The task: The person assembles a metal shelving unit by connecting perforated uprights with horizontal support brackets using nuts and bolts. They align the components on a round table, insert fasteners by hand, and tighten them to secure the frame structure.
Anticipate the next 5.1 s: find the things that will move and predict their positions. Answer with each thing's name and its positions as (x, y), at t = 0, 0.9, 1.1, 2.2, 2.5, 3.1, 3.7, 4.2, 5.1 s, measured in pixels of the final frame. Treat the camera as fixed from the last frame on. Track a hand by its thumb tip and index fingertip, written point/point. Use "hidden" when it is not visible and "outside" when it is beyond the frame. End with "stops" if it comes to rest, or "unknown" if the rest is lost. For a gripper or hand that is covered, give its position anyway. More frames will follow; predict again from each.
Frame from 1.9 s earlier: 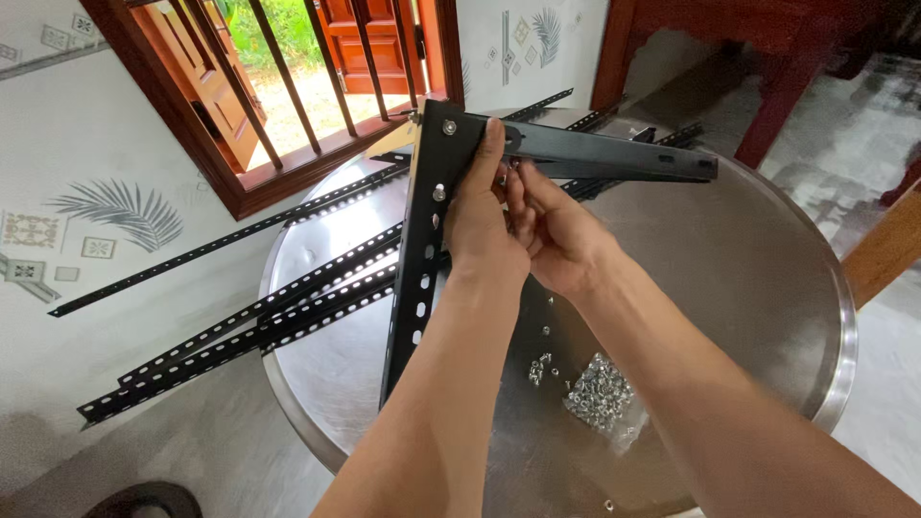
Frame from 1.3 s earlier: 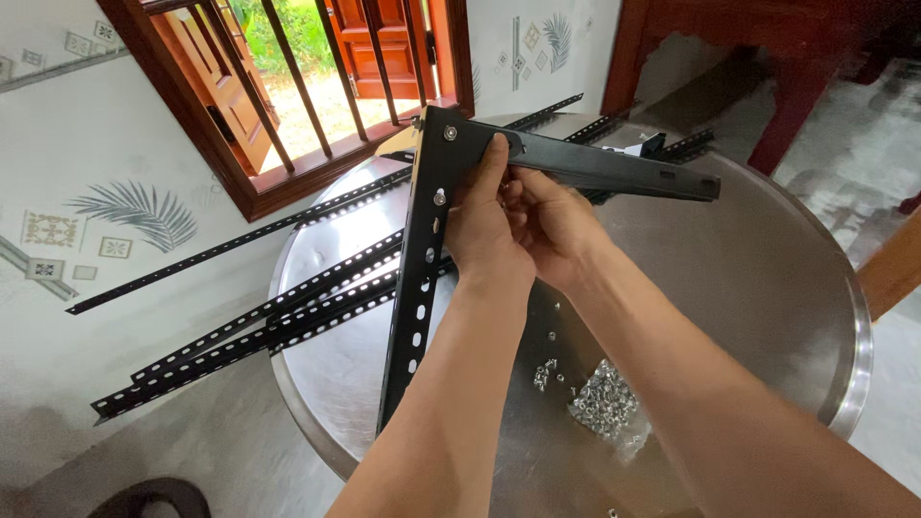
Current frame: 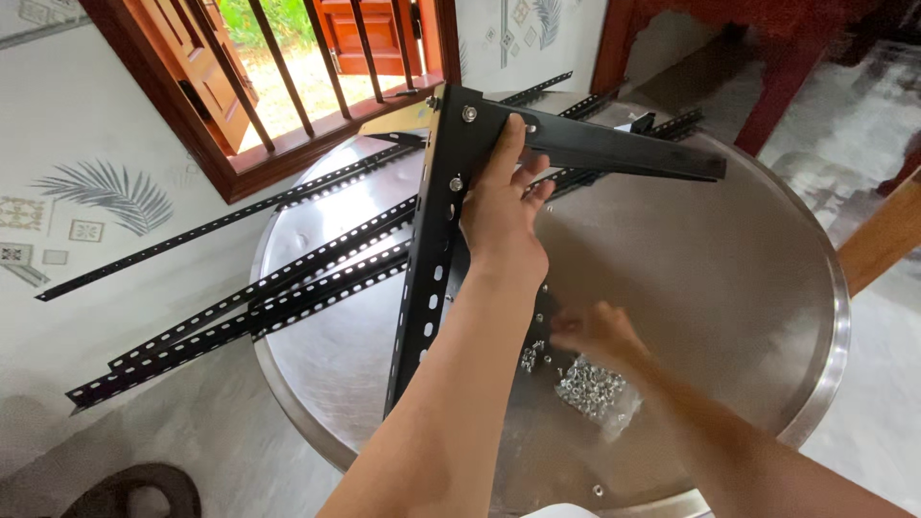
small silver nut: hidden hidden (594, 137) (539, 134) (541, 137) (547, 141) (539, 142) (545, 139) (547, 139)
left hand: (517, 124)/(515, 133) (508, 129)/(517, 136) (525, 136)/(531, 139) (528, 135)/(538, 138) (529, 133)/(539, 137) (529, 134)/(530, 139) (527, 135)/(534, 142) (527, 137)/(540, 141) (529, 137)/(546, 141)
right hand: (551, 336)/(556, 320) (623, 267)/(624, 268) (599, 155)/(605, 135) (542, 143)/(549, 125) (546, 144)/(551, 133) (539, 163)/(559, 158) (564, 147)/(570, 157) (546, 143)/(565, 154) (543, 145)/(558, 125)

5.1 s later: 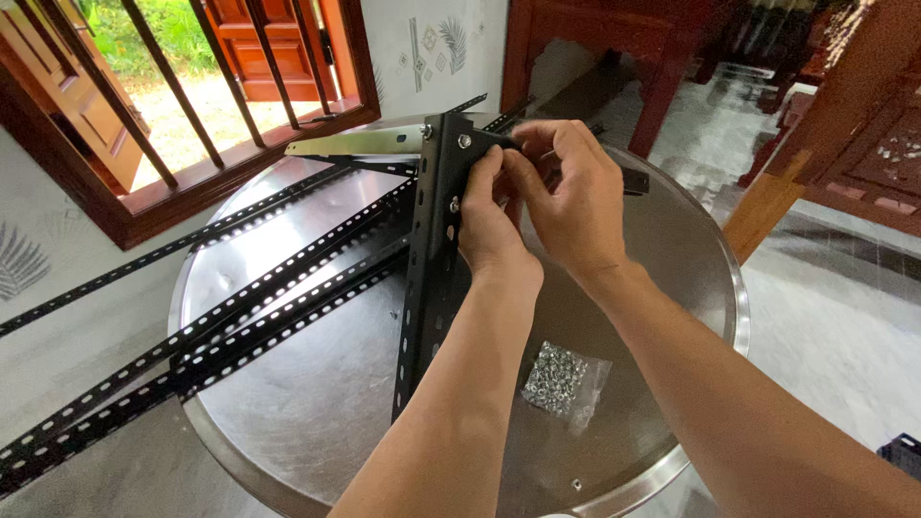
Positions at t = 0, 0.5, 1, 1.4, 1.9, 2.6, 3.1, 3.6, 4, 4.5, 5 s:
black shelf panel with bolted perforated upright: (442, 213) (447, 210) (452, 208) (454, 211) (456, 209) (462, 211) (467, 211) (468, 215) (468, 213) (465, 213) (474, 215)
small silver nut: (511, 150) (512, 146) (518, 145) (519, 148) (516, 149) (524, 152) (532, 153) (534, 157) (538, 153) (535, 154) (616, 262)
left hand: (490, 150)/(503, 153) (497, 148)/(510, 151) (505, 148)/(513, 151) (506, 152)/(517, 154) (504, 154)/(518, 152) (508, 161)/(525, 157) (526, 177)/(527, 165) (534, 183)/(533, 166) (522, 169)/(533, 168) (518, 168)/(534, 166) (566, 259)/(557, 241)
right hand: (508, 156)/(520, 137) (517, 151)/(526, 148) (520, 147)/(534, 148) (528, 153)/(535, 146) (525, 150)/(536, 151) (529, 150)/(546, 155) (535, 156)/(548, 159) (538, 163)/(539, 148) (536, 157)/(547, 158) (537, 160)/(547, 160) (569, 164)/(532, 172)

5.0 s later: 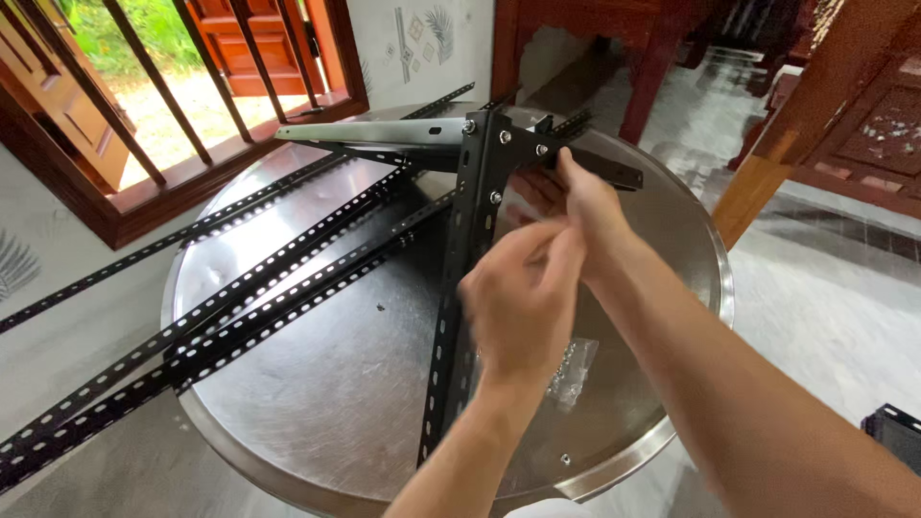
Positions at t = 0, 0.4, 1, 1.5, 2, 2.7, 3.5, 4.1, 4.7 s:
black shelf panel with bolted perforated upright: (475, 204) (484, 209) (534, 229) (543, 254) (545, 283) (542, 250) (532, 271) (540, 258) (472, 224)
left hand: (565, 245)/(557, 228) (467, 394)/(444, 375) (487, 418)/(468, 406) (535, 401)/(508, 406) (533, 213)/(547, 236) (599, 269)/(590, 271) (638, 320)/(625, 308) (628, 223)/(619, 238) (657, 142)/(646, 150)
right hand: (568, 154)/(532, 162) (584, 151)/(554, 166) (631, 187)/(598, 197) (620, 206)/(608, 213) (601, 231)/(599, 238) (632, 185)/(613, 215) (645, 242)/(612, 264) (688, 243)/(689, 280) (682, 157)/(676, 171)

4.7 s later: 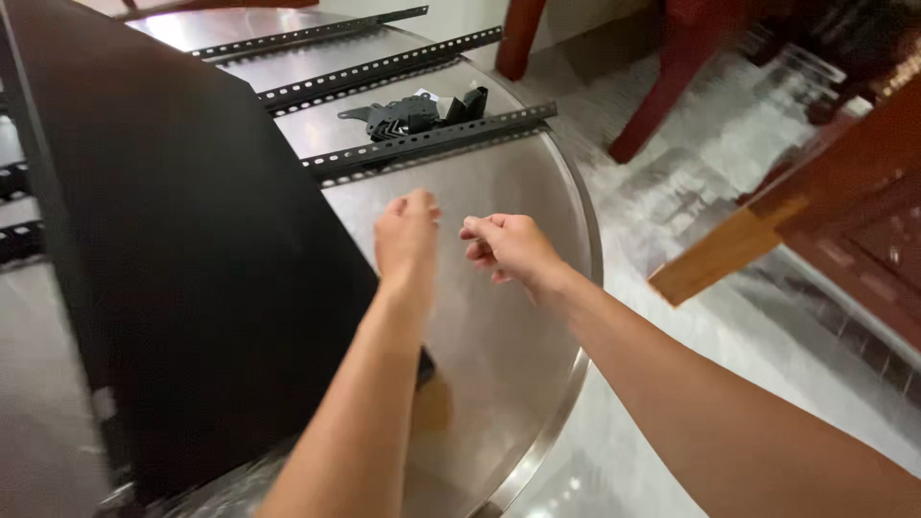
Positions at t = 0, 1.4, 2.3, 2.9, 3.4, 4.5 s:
black shelf panel with bolted perforated upright: (194, 273) (194, 273) (194, 273) (194, 273) (235, 246) (302, 256)
black flat corner bracket: (391, 114) (401, 102) (401, 284) outside outside outside
left hand: (423, 190)/(431, 193) (389, 167)/(400, 172) (398, 283)/(430, 274) outside outside outside
right hand: (469, 220)/(464, 238) (424, 110)/(421, 106) (384, 231)/(353, 243) outside outside outside

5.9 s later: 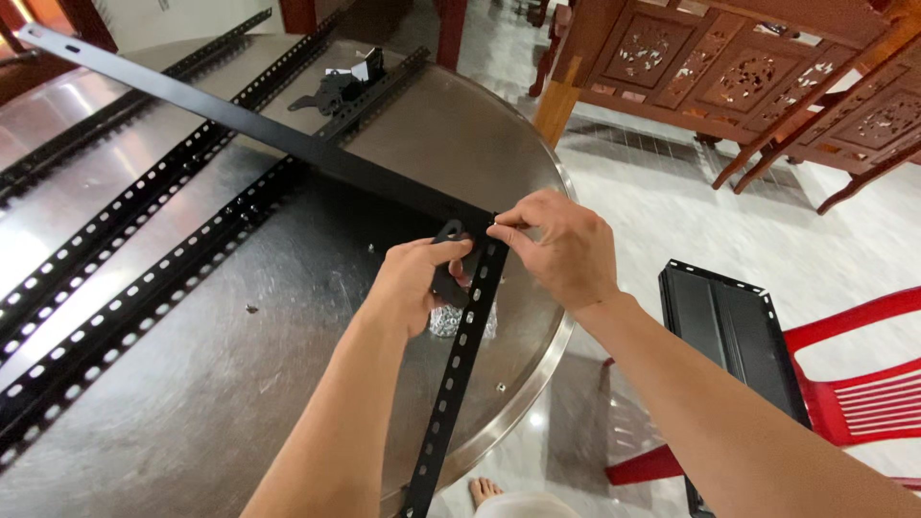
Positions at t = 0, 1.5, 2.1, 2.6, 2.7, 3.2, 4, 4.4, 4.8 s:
black shelf panel with bolted perforated upright: (396, 223) (422, 220) stops
black flat corner bracket: (449, 262) (498, 259) (502, 260) (482, 266) (476, 264) (512, 227) (527, 228) stops
small silver nut: (494, 223) (545, 222) (533, 228) (544, 216) (569, 199) hidden hidden hidden hidden
left hand: (465, 244)/(464, 252) (506, 234)/(513, 242) (507, 237)/(514, 247) (472, 228)/(499, 241) (455, 244)/(495, 233) (481, 209)/(490, 213) (518, 229)/(511, 241) (527, 239)/(523, 246) (536, 261)/(522, 229)
right hand: (496, 235)/(507, 226) (550, 234)/(550, 199) (540, 236)/(543, 223) (559, 222)/(556, 210) (579, 209)/(576, 201) (552, 238)/(545, 261) (545, 243)/(547, 263) (544, 247)/(549, 278) (567, 211)/(565, 201)

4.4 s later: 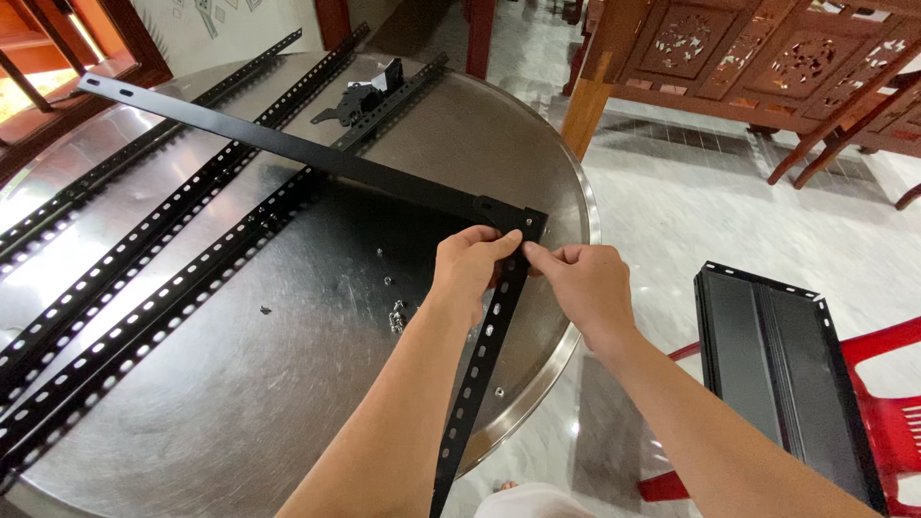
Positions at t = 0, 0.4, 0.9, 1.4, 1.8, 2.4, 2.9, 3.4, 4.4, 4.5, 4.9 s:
small silver nut: hidden hidden hidden (555, 216) (531, 220) stops
left hand: (515, 239)/(513, 246) (523, 261)/(512, 228) (511, 222)/(505, 231) (513, 223)/(512, 220) (514, 226)/(507, 231) stops
right hand: (529, 247)/(536, 278) (549, 211)/(550, 200) (521, 207)/(516, 198) (563, 220)/(556, 213) (533, 227)/(534, 214) (526, 230)/(533, 220) (527, 233)/(538, 225) stops

